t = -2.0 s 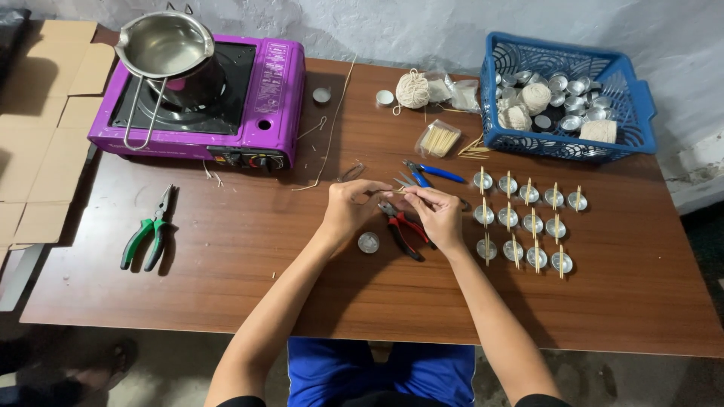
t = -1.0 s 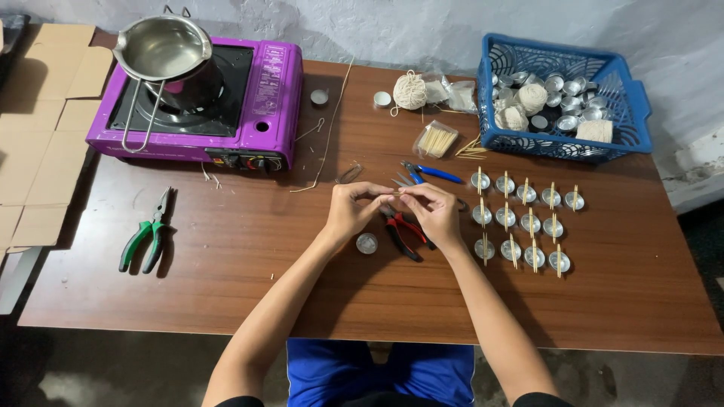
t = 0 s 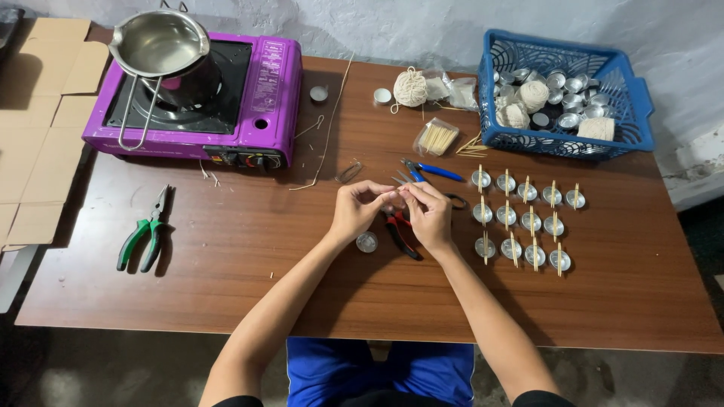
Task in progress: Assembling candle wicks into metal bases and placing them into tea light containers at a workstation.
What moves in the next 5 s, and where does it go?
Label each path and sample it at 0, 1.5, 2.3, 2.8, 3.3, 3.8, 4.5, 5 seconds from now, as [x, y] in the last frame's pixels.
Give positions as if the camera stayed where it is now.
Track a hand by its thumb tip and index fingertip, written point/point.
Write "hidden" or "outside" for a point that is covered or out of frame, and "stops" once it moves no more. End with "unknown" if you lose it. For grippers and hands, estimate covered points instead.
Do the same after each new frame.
toothpick holder with wick: [398, 190] [385, 196] [385, 201] [372, 232] [369, 241] [368, 241] [370, 241] [375, 238]
left hand: [397, 195]/[396, 187] [378, 199]/[381, 201] [373, 201]/[376, 198] [363, 223]/[370, 216] [365, 230]/[374, 221] [364, 229]/[373, 216] [354, 249]/[354, 218] [354, 242]/[351, 215]
right hand: [401, 189]/[396, 190] [394, 193]/[391, 191] [394, 205]/[395, 202] [381, 249]/[377, 250] [372, 260]/[368, 260] [367, 263]/[368, 258] [374, 259]/[376, 231] [378, 252]/[382, 231]

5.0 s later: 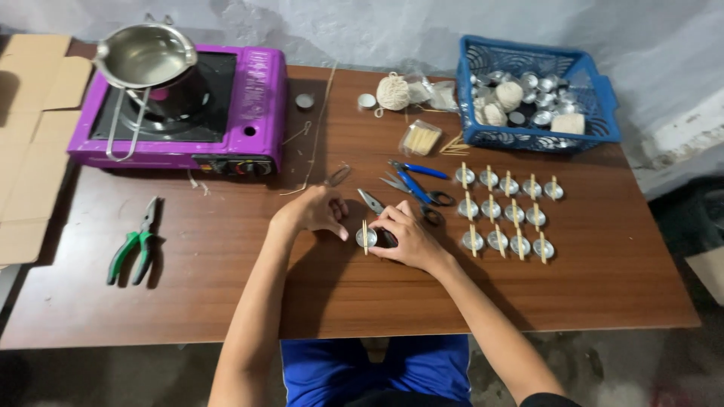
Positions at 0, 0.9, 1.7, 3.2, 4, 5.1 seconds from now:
aluminum tea light cup: [366, 237] [557, 220] stops
toothpick holder with wick: [365, 237] [555, 220] stops
aluminum tea light cup: hidden hidden hidden [546, 81] [538, 70] [355, 240]
left hand: [345, 242]/[341, 216] [368, 207]/[358, 202] [395, 206]/[384, 202] [407, 191]/[399, 195] [404, 196]/[399, 194] [359, 259]/[347, 235]
right hand: [369, 251]/[372, 230] [557, 237]/[563, 216] [563, 236]/[568, 210] [529, 100]/[548, 103] [539, 75]/[543, 55] [360, 251]/[350, 218]

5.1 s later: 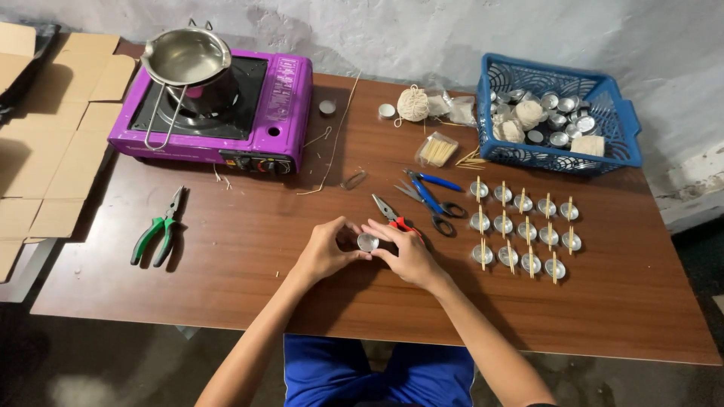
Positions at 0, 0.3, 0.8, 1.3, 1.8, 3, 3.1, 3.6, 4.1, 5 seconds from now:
small coil of thin wire: [354, 180] [354, 180] [370, 168] [385, 178] [383, 183] [365, 176] stops
blue-handled wire cutters: [427, 184] [427, 184] [427, 184] [427, 184] [427, 184] [426, 184] [427, 184] [430, 183] [403, 204] [391, 209]
left hand: [370, 260]/[360, 236] [341, 204]/[340, 192] [370, 176]/[365, 170] [385, 185]/[371, 188] [384, 183]/[382, 174] [373, 174]/[370, 173] stops
right hand: [371, 252]/[365, 220] [375, 254]/[366, 225] [398, 201]/[403, 181] [395, 176]/[395, 165] [390, 184]/[396, 171] [436, 205]/[441, 185] [436, 205]/[441, 188] [430, 197]/[440, 177] [400, 204]/[401, 205] [392, 202]/[386, 219]

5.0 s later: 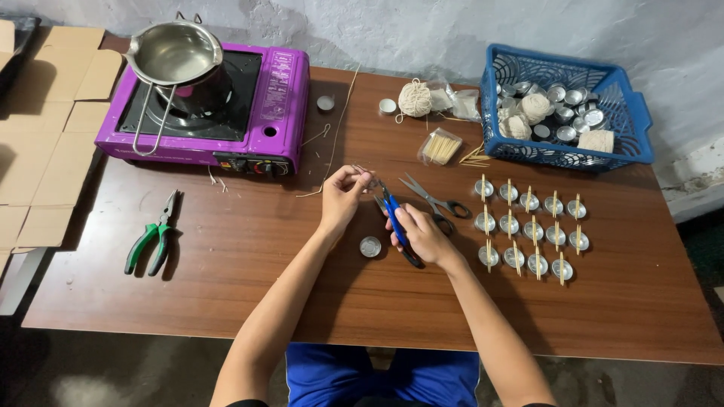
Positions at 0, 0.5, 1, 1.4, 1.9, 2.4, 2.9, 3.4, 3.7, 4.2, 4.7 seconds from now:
blue-handled wire cutters: [394, 213] [392, 214] [394, 214] [396, 212] [404, 207] [428, 183] stops
short white wick: hidden hidden hidden hidden hidden hidden hidden hidden [397, 117] [375, 199] [375, 200]
left hand: [372, 172]/[367, 176] [368, 171]/[365, 176] [371, 174]/[367, 177] [371, 174]/[366, 178] [367, 171]/[362, 170] [365, 190]/[360, 175] [367, 186]/[360, 174] [365, 183]/[357, 170] [359, 192]/[356, 166] [324, 190]/[314, 182] [372, 201]/[372, 196]
right hand: [394, 205]/[388, 223] [398, 208]/[384, 218] [397, 208]/[388, 222] [398, 209]/[393, 227] [401, 211]/[402, 215] [423, 192]/[437, 174] [403, 129]/[409, 120] [402, 113]/[404, 112] [395, 128]/[397, 128] [381, 209]/[380, 206] [376, 209]/[376, 200]

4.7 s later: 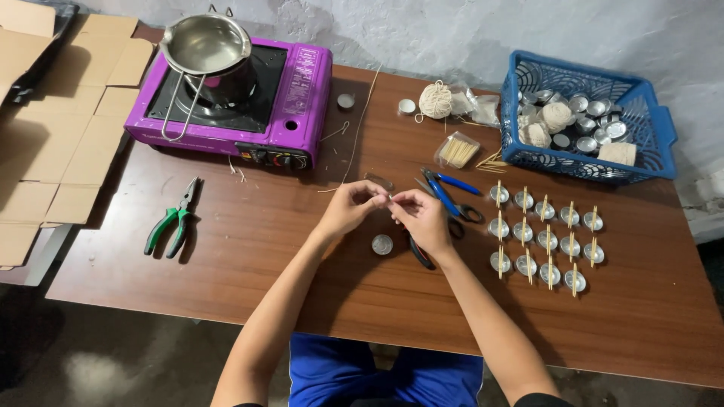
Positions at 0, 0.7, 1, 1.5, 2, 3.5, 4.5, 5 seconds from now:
short white wick: [390, 198] [370, 186] [371, 186] [370, 186] [370, 185] [376, 184] [391, 193] [391, 198]
pair of wooden toothpicks: hidden hidden hidden hidden hidden [425, 161] [393, 191] [393, 201]
left hand: [388, 198]/[388, 193] [371, 182]/[371, 180] [371, 184]/[372, 182] [372, 183]/[372, 181] [371, 183]/[371, 181] [376, 184]/[376, 180] [391, 195]/[387, 186] [397, 205]/[390, 191]
right hand: [391, 207]/[392, 198] [444, 167]/[439, 161] [450, 159]/[447, 160] [445, 157]/[448, 159] [447, 160]/[448, 156] [427, 153]/[430, 152] [398, 189]/[397, 184] [398, 202]/[394, 195]

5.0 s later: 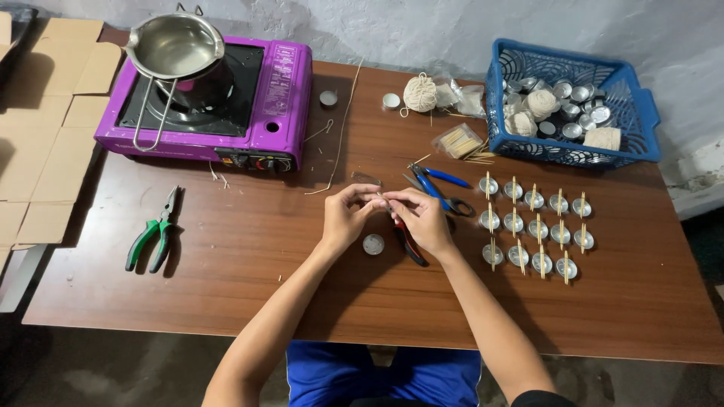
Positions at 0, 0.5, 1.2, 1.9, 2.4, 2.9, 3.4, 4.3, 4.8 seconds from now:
left hand: [388, 204]/[380, 190] [384, 208]/[371, 192] [383, 208]/[382, 207] [386, 204]/[387, 199] stops

